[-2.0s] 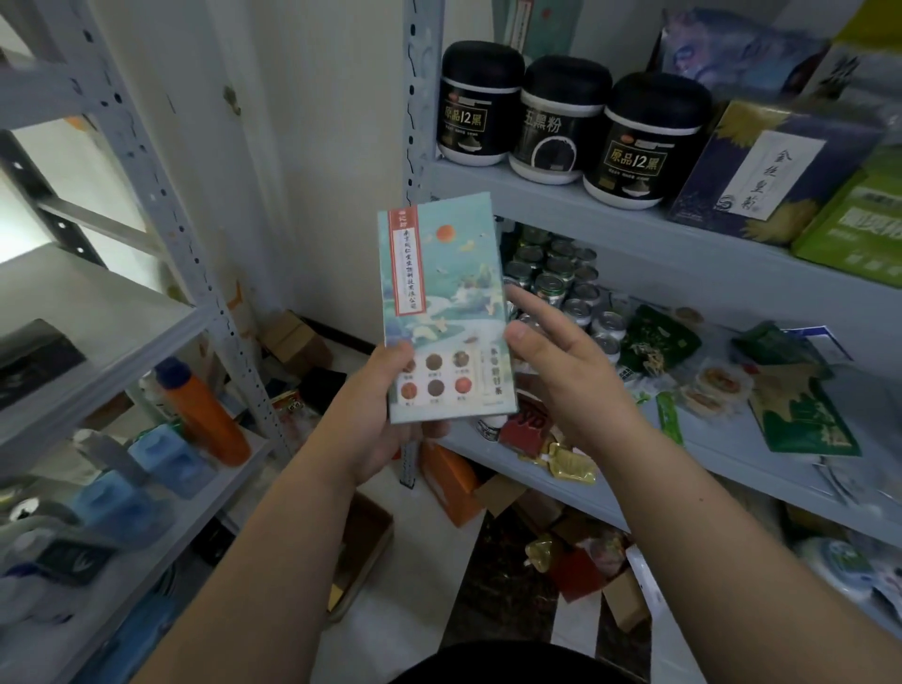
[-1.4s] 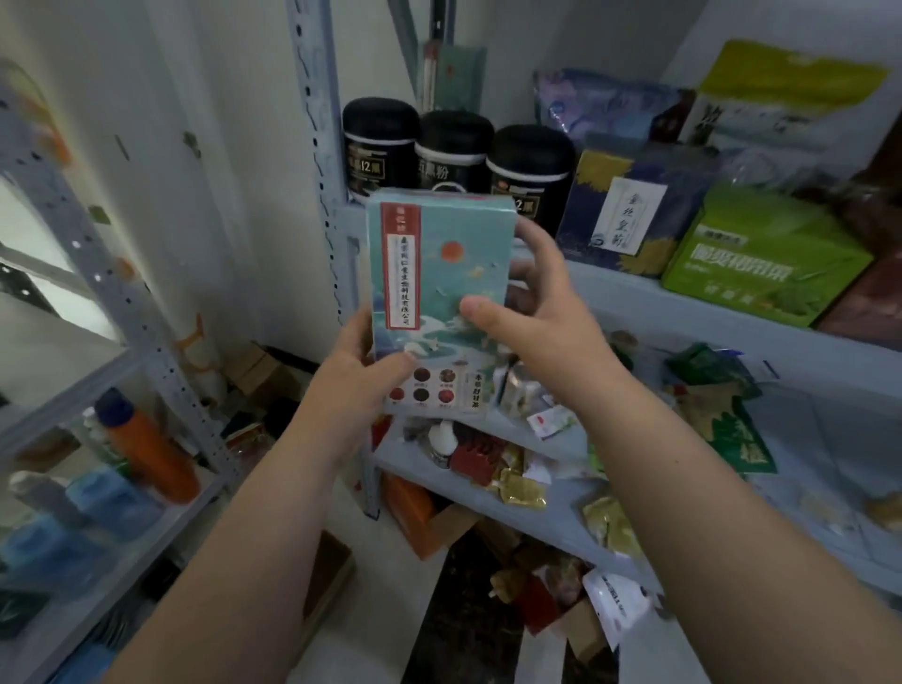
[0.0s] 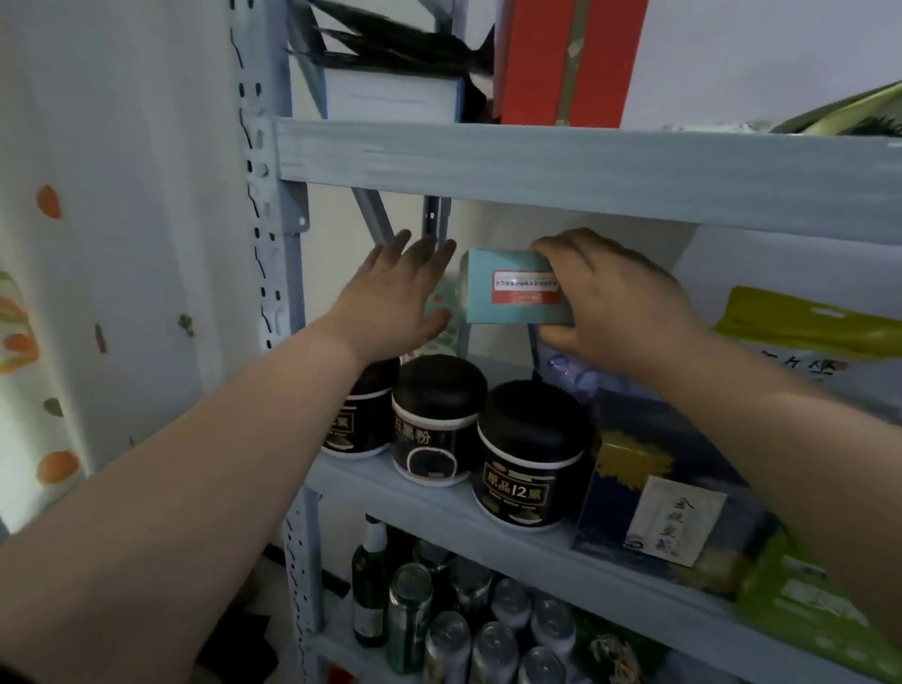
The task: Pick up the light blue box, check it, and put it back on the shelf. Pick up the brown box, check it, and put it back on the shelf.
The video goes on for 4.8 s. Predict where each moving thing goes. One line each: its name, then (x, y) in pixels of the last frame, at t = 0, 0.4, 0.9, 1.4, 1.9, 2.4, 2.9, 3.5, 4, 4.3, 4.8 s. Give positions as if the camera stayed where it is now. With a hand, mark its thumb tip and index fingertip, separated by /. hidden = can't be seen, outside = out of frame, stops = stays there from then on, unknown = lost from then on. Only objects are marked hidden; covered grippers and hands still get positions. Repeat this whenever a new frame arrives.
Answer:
light blue tea box: (513, 288) (484, 293) (487, 327) (493, 329) (502, 329) stops
brown ginger tea box: hidden hidden hidden hidden (575, 314) (605, 303) (611, 271) (702, 372) (554, 612) (427, 662) outside
left hand: (444, 313)/(440, 247) (440, 303)/(443, 245) (435, 312)/(447, 276) (455, 290)/(455, 265) (582, 309)/(583, 284) (594, 326)/(608, 287) (598, 301)/(596, 218) (731, 483)/(745, 288) outside/(475, 595) outside/(363, 665) outside
right hand: (546, 331)/(543, 255) (506, 305)/(522, 271) (496, 313)/(520, 299) (504, 306)/(522, 279) (592, 311)/(598, 305) (608, 360)/(608, 344) (606, 368)/(639, 357) (678, 478)/(711, 328) outside/(578, 606) outside/(483, 663) outside

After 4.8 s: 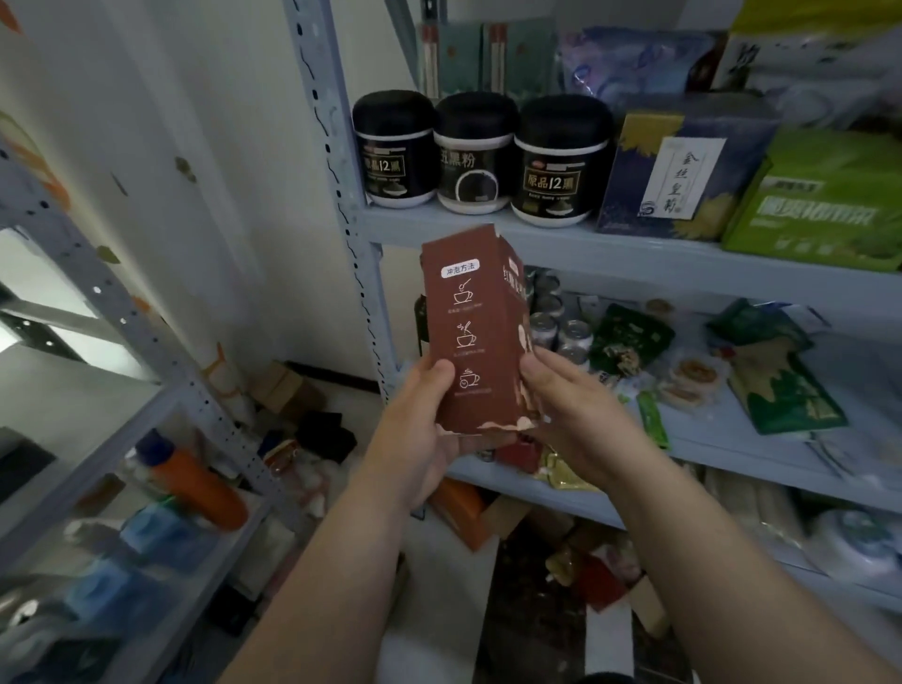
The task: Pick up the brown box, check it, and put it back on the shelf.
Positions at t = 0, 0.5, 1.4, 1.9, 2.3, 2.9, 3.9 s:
brown ginger tea box: (476, 333) (453, 355) (401, 408) (469, 382) (536, 384) (805, 170) outside
left hand: (459, 354)/(473, 349) (399, 363)/(432, 358) (392, 484)/(388, 388) (431, 425)/(450, 396) (524, 433)/(496, 381) (722, 280)/(681, 154) (666, 87)/(630, 25)
right hand: (518, 359)/(498, 348) (502, 337)/(483, 322) (436, 430)/(435, 381) (488, 402)/(489, 376) (573, 402)/(585, 350) (892, 211)/(863, 40) (727, 32)/outside

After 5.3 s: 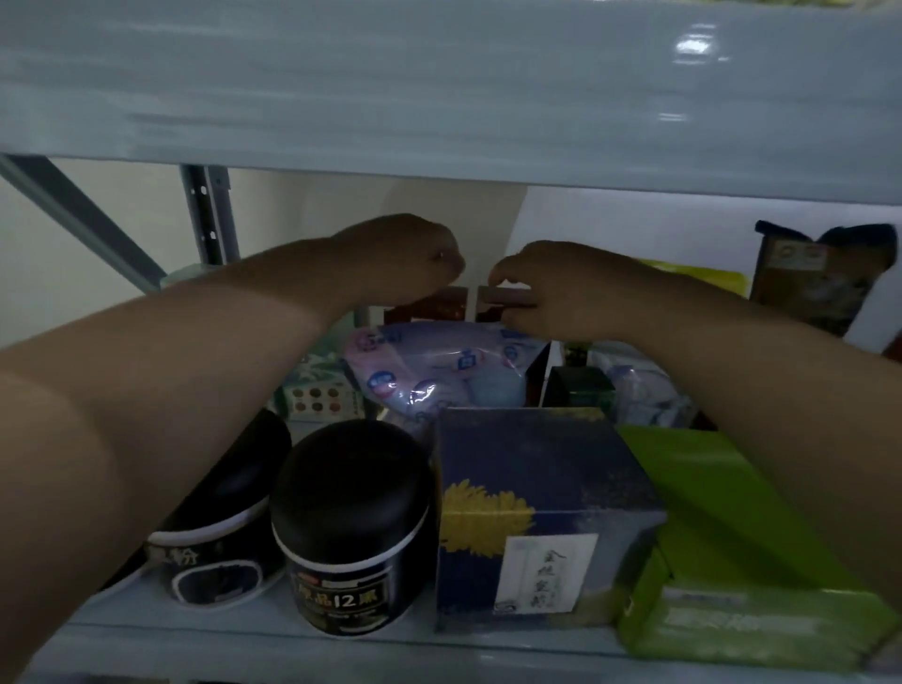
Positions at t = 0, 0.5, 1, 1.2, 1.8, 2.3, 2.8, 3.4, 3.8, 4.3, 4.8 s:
brown ginger tea box: (507, 307) (531, 325) (542, 245) (567, 287) outside outside outside outside hidden hidden outside
yellow corn silk tea pouch: (698, 279) (659, 285) (639, 319) (637, 316) (615, 294) stops
left hand: (456, 258)/(443, 271) (506, 331)/(492, 312) (533, 282)/(521, 202) (561, 318)/(559, 237) unknown
right hand: (498, 311)/(486, 285) (567, 327)/(553, 301) (601, 305)/(597, 280) (636, 336)/(621, 299) outside unknown

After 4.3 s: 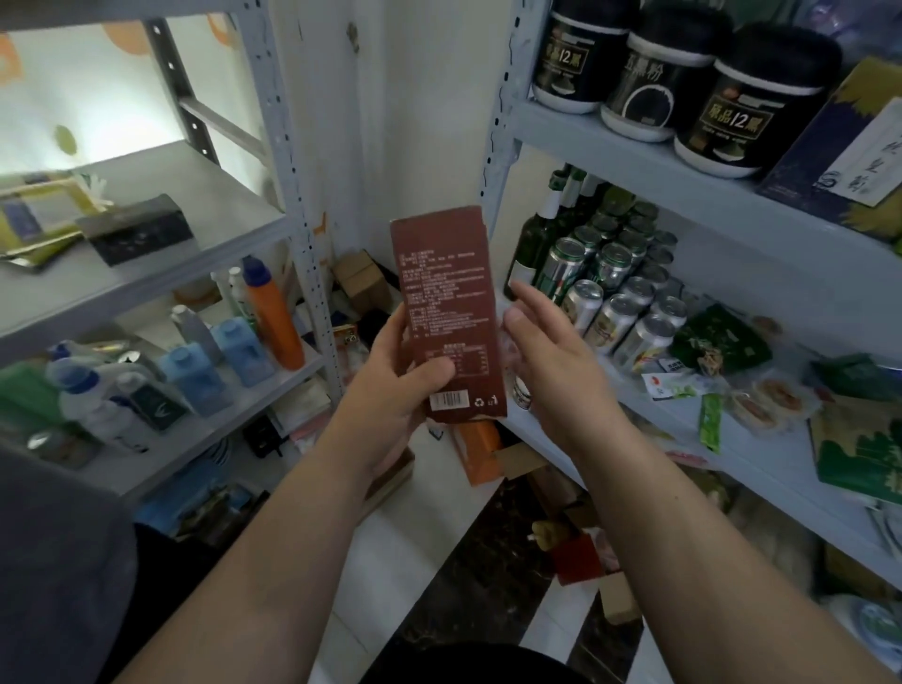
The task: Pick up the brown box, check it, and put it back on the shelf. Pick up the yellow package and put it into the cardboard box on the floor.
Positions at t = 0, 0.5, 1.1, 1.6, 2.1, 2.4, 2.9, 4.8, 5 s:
brown ginger tea box: (450, 316) (610, 311) outside hidden outside outside outside outside outside
left hand: (458, 362)/(440, 312) (528, 333)/(514, 319) outside outside outside outside outside unknown
right hand: (502, 307)/(495, 289) (599, 309)/(616, 264) outside outside outside outside outside outside outside

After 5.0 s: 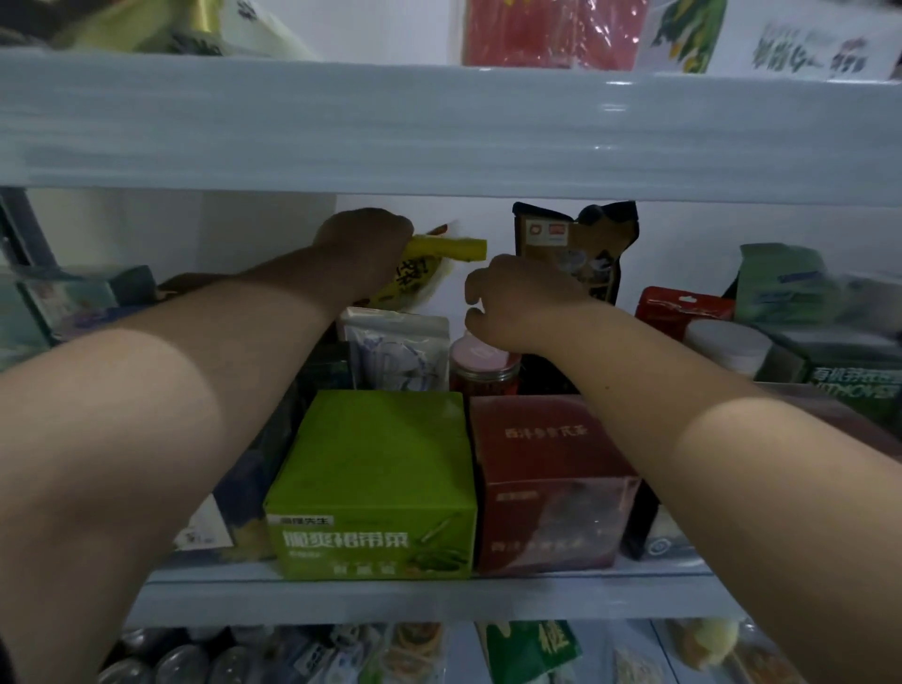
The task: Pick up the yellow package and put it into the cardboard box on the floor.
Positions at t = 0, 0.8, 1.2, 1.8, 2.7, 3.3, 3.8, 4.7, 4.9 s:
yellow corn silk tea pouch: (416, 268) (508, 399) hidden hidden hidden outside hidden outside outside
left hand: (378, 258)/(385, 250) (394, 387)/(370, 414) outside unknown
right hand: (470, 306)/(478, 302) (452, 418)/(508, 292) outside/(290, 622) unknown

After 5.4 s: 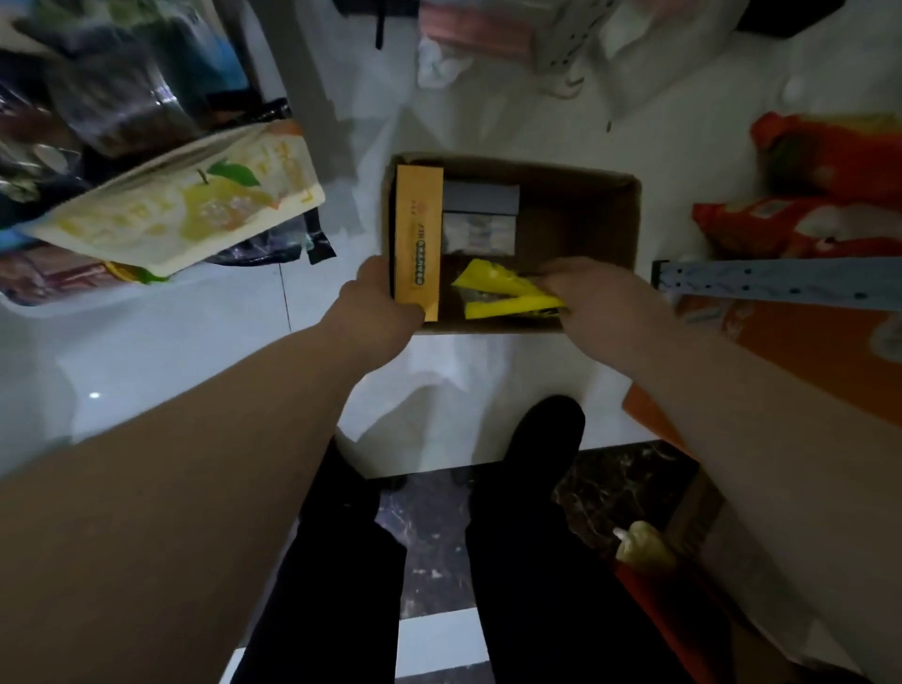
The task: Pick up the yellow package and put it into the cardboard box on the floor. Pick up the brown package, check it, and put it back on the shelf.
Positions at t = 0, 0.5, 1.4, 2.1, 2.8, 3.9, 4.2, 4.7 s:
yellow corn silk tea pouch: (505, 293) (526, 274) (533, 266) (601, 234) (582, 250) outside outside hidden
left hand: (417, 305)/(395, 267) (442, 317)/(445, 250) (485, 338)/(502, 240) (488, 322)/(503, 246) (496, 338)/(522, 239) unknown
right hand: (566, 311)/(527, 281) (572, 263)/(548, 262) (571, 261)/(565, 275) (550, 279)/(542, 224) (563, 312)/(562, 255) unknown

